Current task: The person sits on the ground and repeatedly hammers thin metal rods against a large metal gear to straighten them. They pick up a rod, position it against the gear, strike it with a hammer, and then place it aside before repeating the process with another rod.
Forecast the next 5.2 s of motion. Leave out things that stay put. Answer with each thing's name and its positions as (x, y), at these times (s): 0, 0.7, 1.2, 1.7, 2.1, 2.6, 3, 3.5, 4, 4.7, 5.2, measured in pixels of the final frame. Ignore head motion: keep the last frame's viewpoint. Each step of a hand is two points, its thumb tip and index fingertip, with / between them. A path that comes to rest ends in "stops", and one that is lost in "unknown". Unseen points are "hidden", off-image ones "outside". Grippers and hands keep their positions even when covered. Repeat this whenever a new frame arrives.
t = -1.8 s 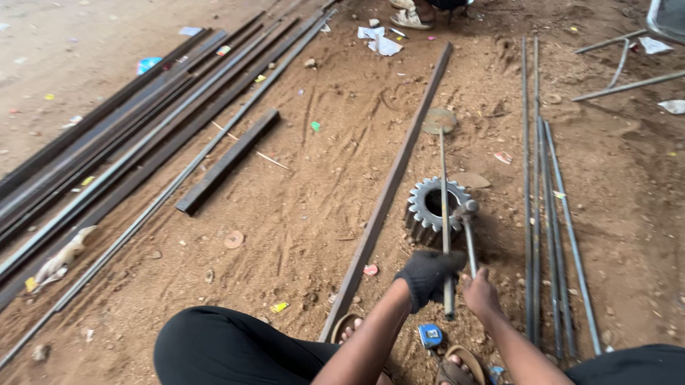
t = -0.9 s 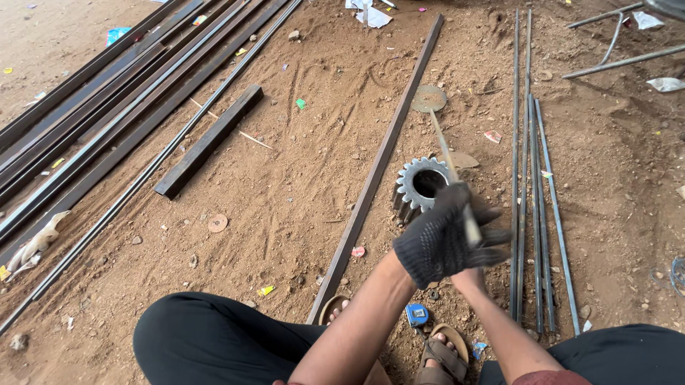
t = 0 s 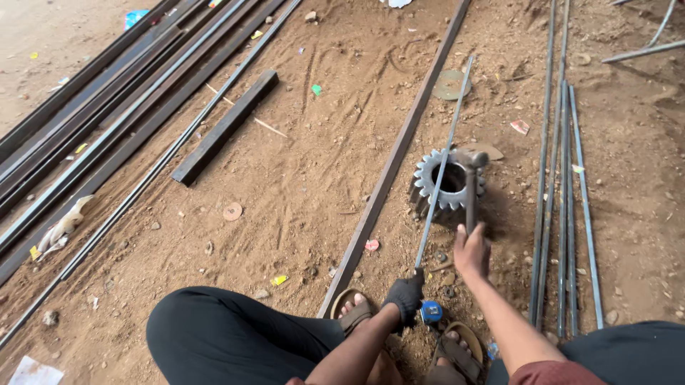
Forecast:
metal-handled hammer: (471, 190) (457, 186) (456, 183) (457, 196) (460, 194) (508, 164) (563, 167) (513, 187) (498, 210) (487, 266) (487, 266)
thin metal rod: (442, 171) (471, 160) (487, 154) (487, 154) (483, 162) (466, 151) (488, 129) (489, 130) (470, 138) (452, 174) (457, 176)
left hand: (422, 263)/(423, 293) (479, 206)/(496, 219) (494, 185)/(522, 200) (517, 193)/(534, 203) (500, 212)/(507, 230) (432, 244)/(422, 243) (434, 227)/(424, 223) (432, 224)/(427, 224) (421, 238)/(419, 237) (401, 281)/(397, 275) (397, 235)/(384, 241)
right hand: (462, 226)/(467, 230) (455, 238)/(458, 240) (455, 239)/(457, 243) (458, 239)/(459, 245) (457, 238)/(457, 245) (492, 201)/(494, 216) (515, 198)/(519, 196) (492, 217)/(496, 222) (482, 253)/(488, 257) (450, 243)/(462, 230) (424, 258)/(441, 244)

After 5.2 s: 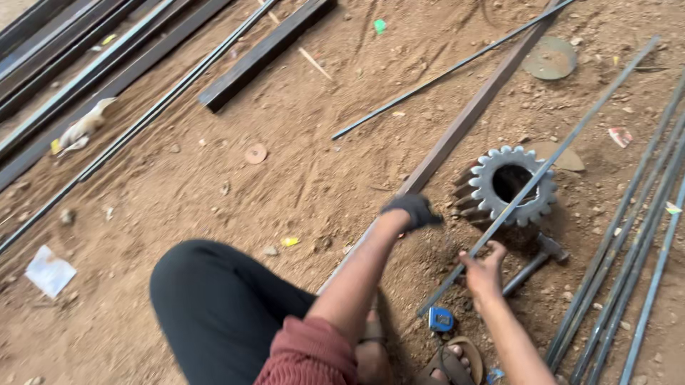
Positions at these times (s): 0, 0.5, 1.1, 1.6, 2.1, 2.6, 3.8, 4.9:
thin metal rod: (538, 176) (546, 165) (533, 187) (533, 207) stops
thin metal rod: (452, 70) (443, 57) (408, 87) (400, 122) (430, 171) (457, 199) (402, 246) (385, 235)
blue tape measure: (440, 319) (440, 319) (440, 319) (440, 319) (429, 310) (474, 357) (469, 316) (448, 310)
left hand: (443, 223)/(424, 224) (387, 95)/(385, 90) (368, 122)/(366, 110) (369, 137)/(370, 140) (395, 176)/(388, 172) (366, 208)/(360, 203) (379, 240)/(376, 233) (380, 243)/(369, 226)
right hand: (464, 254)/(486, 244) (503, 276)/(511, 271) (528, 268)/(547, 264) (459, 266)/(467, 247) (423, 323)/(421, 291) (478, 353)/(469, 332) (455, 282)/(455, 275) (448, 292)/(438, 294)

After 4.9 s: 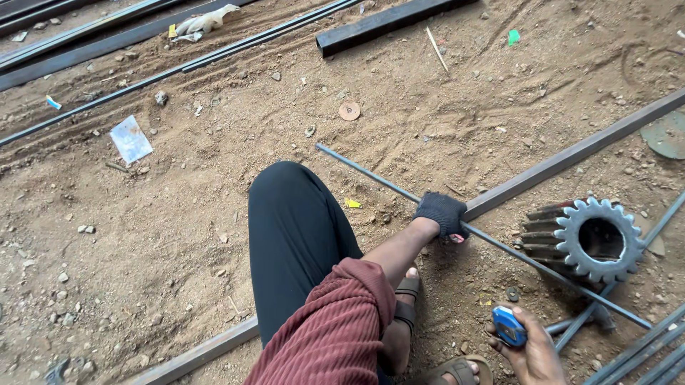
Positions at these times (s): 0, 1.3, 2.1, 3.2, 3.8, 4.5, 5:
thin metal rod: (479, 233) (470, 215) (470, 215) (456, 217) (457, 217) (497, 231) (483, 240)
blue tape measure: (508, 326) (474, 297) (502, 252) (548, 235) (547, 233) (608, 252) (670, 289)
left hand: (467, 238)/(459, 218) (454, 208)/(457, 208) (509, 239)/(501, 232) (357, 180)/(363, 192) (360, 180)/(366, 193) (535, 272)/(519, 257) (554, 252)/(516, 241)
right hand: (519, 310)/(501, 308) (483, 284)/(472, 282) (487, 254)/(499, 246) (528, 233)/(542, 235) (530, 230)/(543, 232) (576, 248)/(594, 246) (616, 280)/(638, 278)

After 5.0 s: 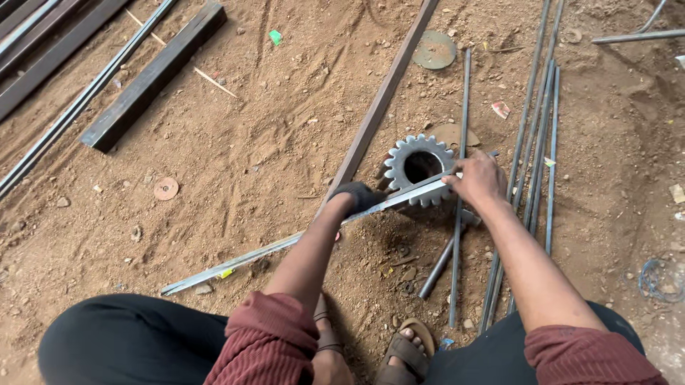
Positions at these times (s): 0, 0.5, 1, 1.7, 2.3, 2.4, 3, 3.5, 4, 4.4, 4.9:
thin metal rod: (460, 197) (460, 197) (460, 197) (460, 197) (460, 197) (460, 197) (460, 197) (476, 172) (475, 169) (484, 185) (502, 158)
thin metal rod: (337, 222) (347, 219) (339, 227) (339, 224) (333, 227) (340, 225) (312, 167) (284, 179) stops
blue tape measure: (461, 174) hidden hidden hidden hidden hidden hidden (362, 324) stops
left hand: (392, 193)/(369, 202) (361, 206)/(357, 212) (333, 234)/(327, 222) (333, 236)/(325, 214) (342, 230)/(327, 224) (344, 236)/(330, 229) (310, 182)/(302, 171) (379, 214)/(368, 197) (428, 241)/(416, 225) (490, 257)/(491, 301) (515, 216)/(539, 257)
right hand: (444, 184)/(455, 172) (496, 159)/(507, 151) (501, 161)/(509, 161) (511, 145)/(522, 140) (477, 196)/(479, 194) (467, 214)/(470, 212) (405, 288)/(416, 280) (453, 286)/(478, 276) (459, 249)/(456, 252) (491, 238)/(472, 240) (408, 264)/(422, 247)

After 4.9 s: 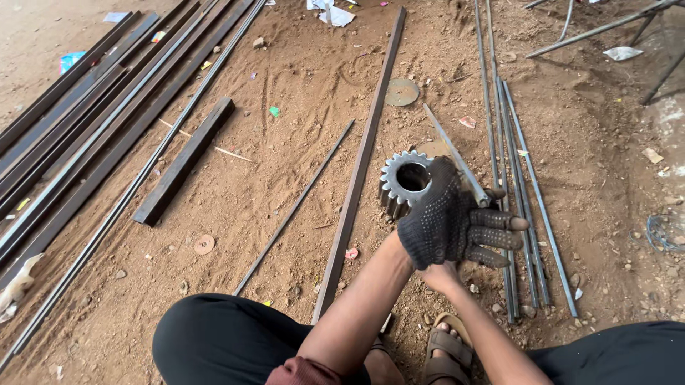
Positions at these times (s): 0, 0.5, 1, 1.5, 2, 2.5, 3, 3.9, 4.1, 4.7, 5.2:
metal-handled hammer: (460, 241) (461, 239) (473, 173) (442, 195) (423, 193) (424, 191) (422, 185) (440, 198) (465, 166) (504, 140) (442, 180)
thin metal rod: (449, 144) (420, 179) (408, 186) (409, 194) (428, 164) (440, 145) (442, 138) (409, 214) (413, 219) stops
left hand: (456, 168)/(483, 194) (431, 208)/(434, 221) (397, 255)/(398, 265) (401, 265)/(405, 279) (452, 211)/(465, 217) (476, 184)/(483, 201) (479, 163)/(487, 193) (412, 288)/(409, 300) (417, 283)/(419, 302) (417, 297)/(418, 320) (414, 298)/(411, 320)
right hand: (415, 263)/(425, 248) (439, 263)/(443, 260) (466, 202)/(466, 197) (440, 225)/(448, 227) (442, 230)/(429, 238) (430, 233)/(428, 234) (425, 237)/(430, 229) (441, 230)/(443, 237) (462, 200)/(459, 213) (482, 183)/(474, 180) (445, 210)/(446, 219)

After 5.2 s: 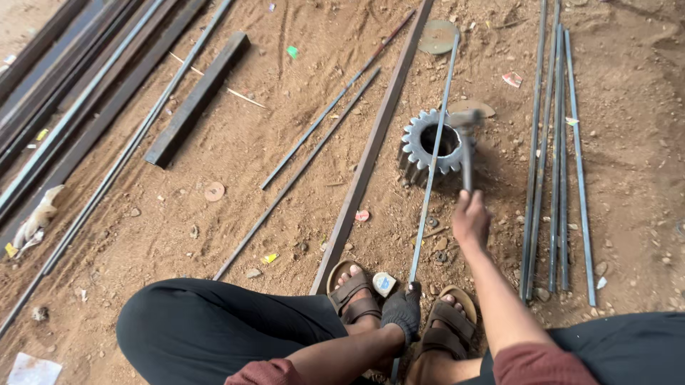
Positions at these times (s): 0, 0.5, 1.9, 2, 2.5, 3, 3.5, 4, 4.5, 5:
metal-handled hammer: (467, 155) (474, 176) (497, 146) (532, 127) (493, 176) (476, 155) (470, 164) (470, 160) (466, 157) hidden
thin metal rod: (426, 198) (447, 160) (457, 126) (459, 123) (452, 124) (463, 141) (496, 115) (489, 110) stops
left hand: (417, 282)/(412, 302) (444, 211)/(446, 218) (424, 230)/(424, 242) (422, 226)/(423, 242) (424, 226)/(420, 246) (493, 236)/(490, 242) (517, 194)/(531, 194) (519, 182)/(535, 177) (509, 166)/(517, 175) (462, 134)/(521, 177)
right hand: (465, 191)/(465, 201) (481, 214)/(467, 226) (485, 188)/(475, 204) (505, 182)/(494, 189) (476, 214)/(474, 222) (465, 220)/(454, 224) (456, 222)/(446, 225) (452, 221)/(444, 225) (455, 227)/(455, 230) (464, 230)/(463, 237)

